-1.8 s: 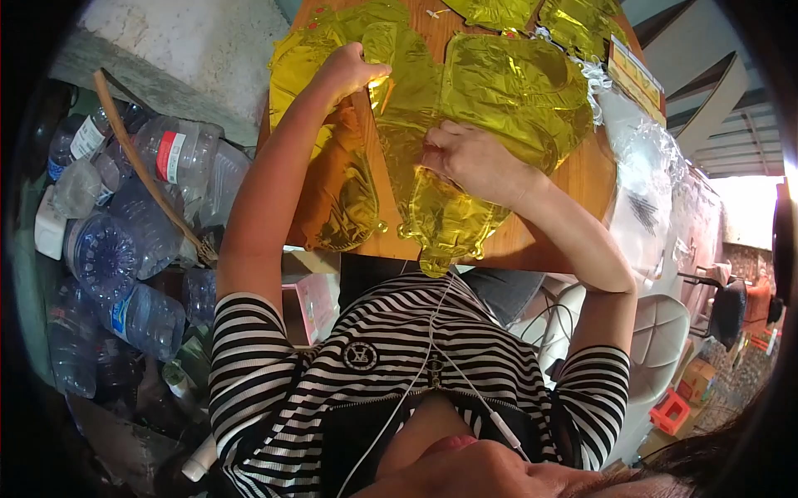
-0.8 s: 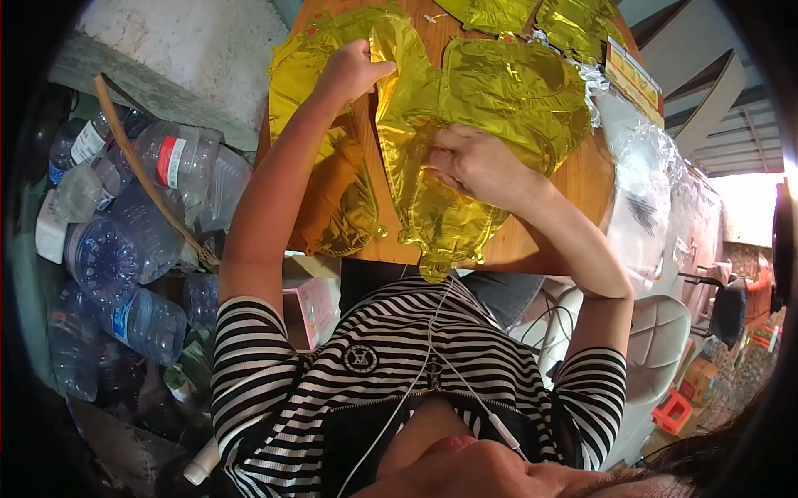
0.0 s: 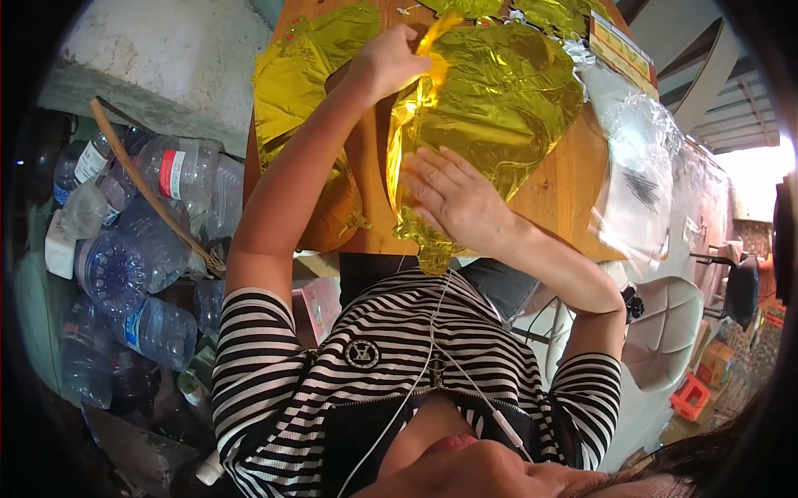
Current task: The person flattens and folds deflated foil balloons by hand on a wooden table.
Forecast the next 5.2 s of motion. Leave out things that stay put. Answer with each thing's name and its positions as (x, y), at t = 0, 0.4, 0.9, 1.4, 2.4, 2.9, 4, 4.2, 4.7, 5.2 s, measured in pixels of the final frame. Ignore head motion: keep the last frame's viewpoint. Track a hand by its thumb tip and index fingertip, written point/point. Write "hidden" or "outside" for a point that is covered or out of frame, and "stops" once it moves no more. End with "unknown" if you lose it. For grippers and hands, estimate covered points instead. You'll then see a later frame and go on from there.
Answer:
gold foil letter balloon: (471, 124) (464, 125) (471, 127) (475, 128) (479, 128) (482, 127) (489, 132) stops
left hand: (425, 62)/(408, 42) (395, 61)/(367, 53) (432, 53)/(422, 42) (456, 72)/(441, 57) (419, 137)/(434, 101) (427, 133)/(443, 102) (452, 125)/(471, 94) unknown
right hand: (419, 209)/(407, 175) (423, 186)/(418, 154) (424, 187)/(419, 156) (450, 191)/(446, 173) (439, 216)/(420, 198) (441, 219)/(423, 199) (447, 213)/(433, 196) (515, 167)/(513, 149) (418, 259)/(407, 218) (431, 263)/(400, 228)

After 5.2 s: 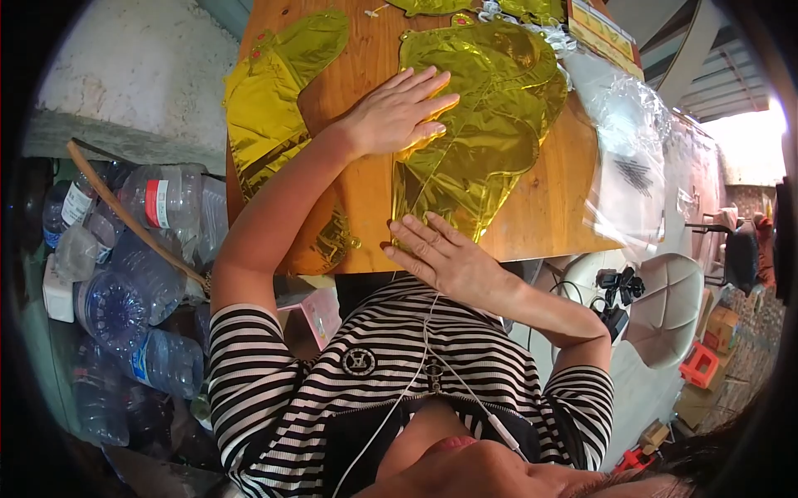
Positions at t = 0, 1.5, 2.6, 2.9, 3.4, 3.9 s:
right hand: (425, 272)/(390, 241) (425, 288)/(411, 248) (426, 308)/(414, 286) (500, 163)/(507, 148) (542, 86)/(540, 93) (541, 87)/(545, 97)

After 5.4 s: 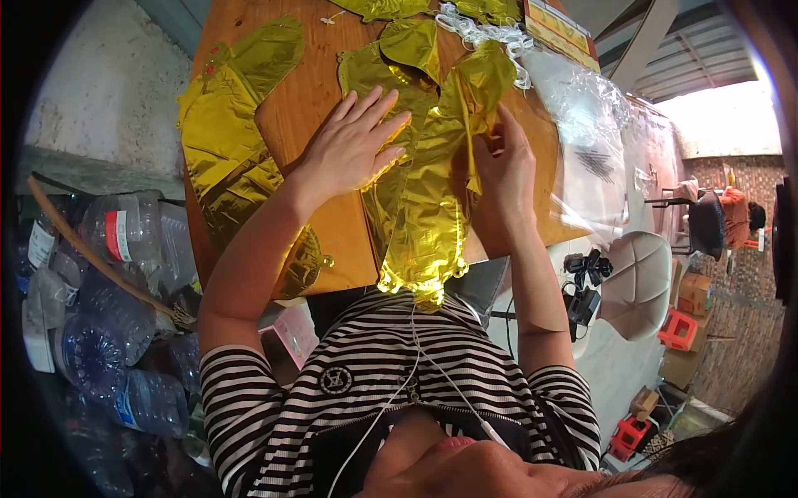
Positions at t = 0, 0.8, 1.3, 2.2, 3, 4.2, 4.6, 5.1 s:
gold foil letter balloon: (426, 152) (410, 158) (408, 160) (403, 157) (404, 148) stops
left hand: (398, 149)/(403, 112) (390, 148)/(392, 117) (386, 150)/(388, 122) (386, 141)/(385, 110) (377, 136)/(382, 99) (382, 135)/(373, 89) (380, 136)/(372, 90) (379, 136)/(369, 99)
right hand: (476, 141)/(493, 104) (444, 179)/(442, 134) (438, 201)/(446, 153) unknown

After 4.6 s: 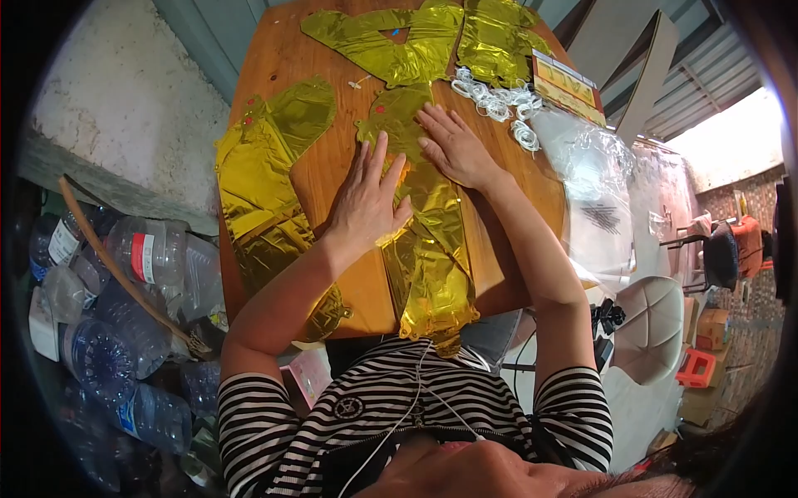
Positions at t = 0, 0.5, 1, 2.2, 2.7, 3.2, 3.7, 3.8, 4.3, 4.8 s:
left hand: (403, 198)/(396, 155) (402, 198)/(394, 162) (400, 194)/(397, 158) (386, 240)/(386, 199) (403, 242)/(405, 195) (405, 243)/(417, 201) (405, 242)/(416, 203) (404, 243)/(415, 203) (398, 314)/(410, 262) (396, 336)/(414, 291)
right hand: (421, 143)/(420, 112) (418, 134)/(419, 105) (434, 122)/(433, 96) (443, 263)/(438, 220) unknown

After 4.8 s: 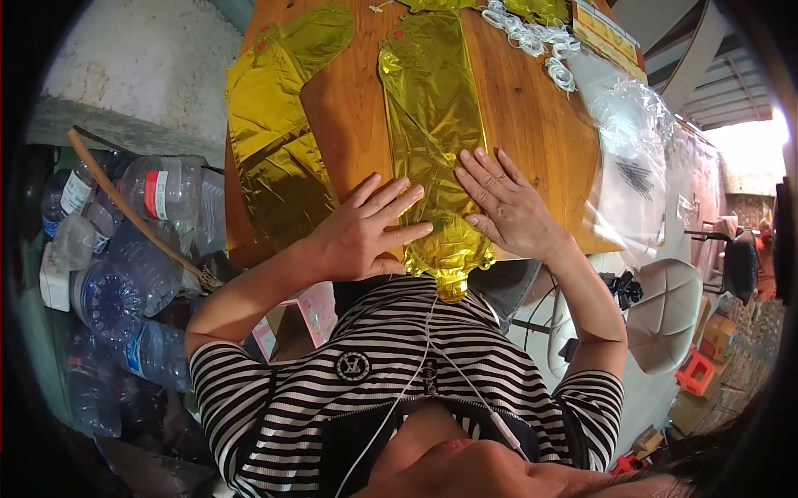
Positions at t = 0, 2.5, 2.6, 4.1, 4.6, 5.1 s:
gold foil letter balloon: (439, 147) (432, 143) (432, 143) (436, 148) (435, 154) (437, 183)
left hand: (401, 271)/(425, 223) (399, 92)/(403, 76) (399, 92)/(402, 77) (431, 108)/(450, 83) (431, 117)/(450, 90) (432, 144)/(452, 116)

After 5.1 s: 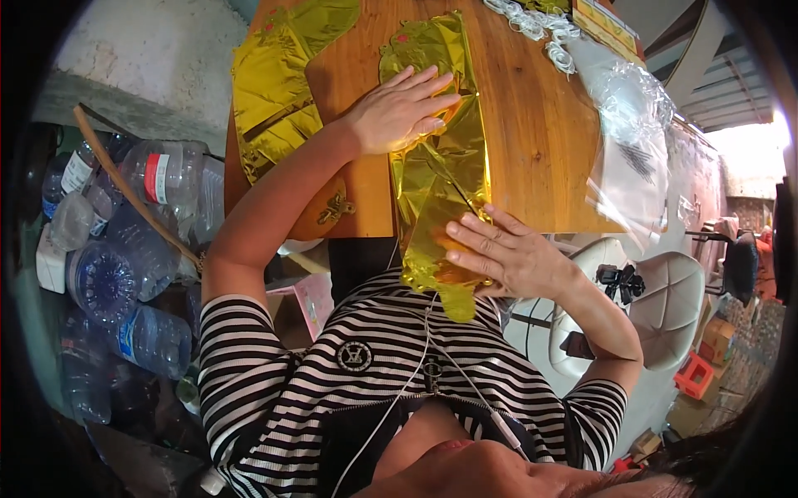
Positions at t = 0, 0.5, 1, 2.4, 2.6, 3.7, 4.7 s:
gold foil letter balloon: (440, 159) (440, 155) (439, 155) (439, 154) (440, 156) (434, 86) (441, 84)
left hand: (436, 123)/(455, 96) (442, 135)/(458, 99) (441, 134)/(463, 109) (441, 132)/(457, 90) (441, 131)/(458, 90) (440, 110)/(460, 95) (405, 133)/(385, 106)
right hand: (482, 279)/(448, 248) (476, 250)/(438, 237) (485, 238)/(447, 196) (494, 251)/(464, 196) (482, 229)/(435, 210) (478, 148)/(463, 119) (468, 134)/(465, 131)

